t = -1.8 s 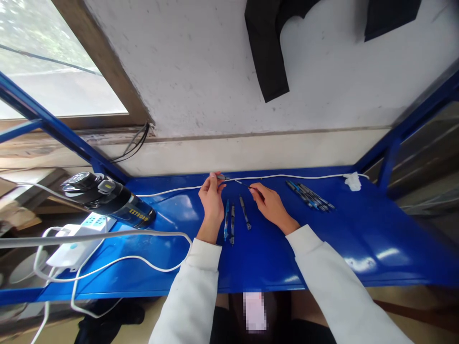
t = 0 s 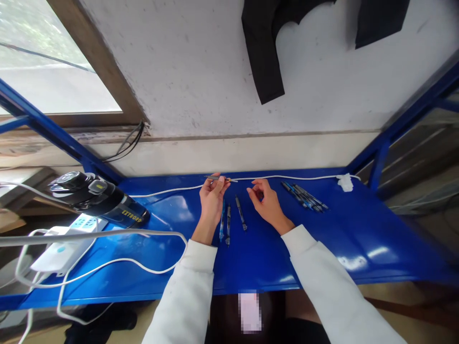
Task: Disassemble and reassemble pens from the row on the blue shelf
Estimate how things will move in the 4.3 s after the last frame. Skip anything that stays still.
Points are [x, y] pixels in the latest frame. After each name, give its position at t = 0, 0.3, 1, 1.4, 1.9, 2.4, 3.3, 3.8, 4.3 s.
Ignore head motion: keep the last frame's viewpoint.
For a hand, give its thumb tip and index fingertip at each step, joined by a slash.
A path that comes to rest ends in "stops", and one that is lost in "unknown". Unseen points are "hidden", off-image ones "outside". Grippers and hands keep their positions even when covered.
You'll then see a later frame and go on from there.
translucent pen barrel with refill: [219, 179] [230, 181] [240, 186] [238, 186] [236, 183] [235, 184] [236, 185] [240, 190] [266, 185]
left hand: [225, 177]/[220, 175] [240, 183]/[235, 177] [251, 190]/[248, 187] [249, 190]/[246, 187] [246, 189]/[244, 183] [245, 186]/[244, 185] [244, 186]/[246, 185] [248, 193]/[253, 188] [246, 302]/[244, 298]
right hand: [249, 190]/[252, 185] [247, 193]/[249, 188] [246, 194]/[250, 193] [245, 194]/[249, 193] [245, 193]/[245, 194] [245, 192]/[247, 197] [248, 188]/[248, 197] [251, 191]/[259, 204] [267, 175]/[269, 180]

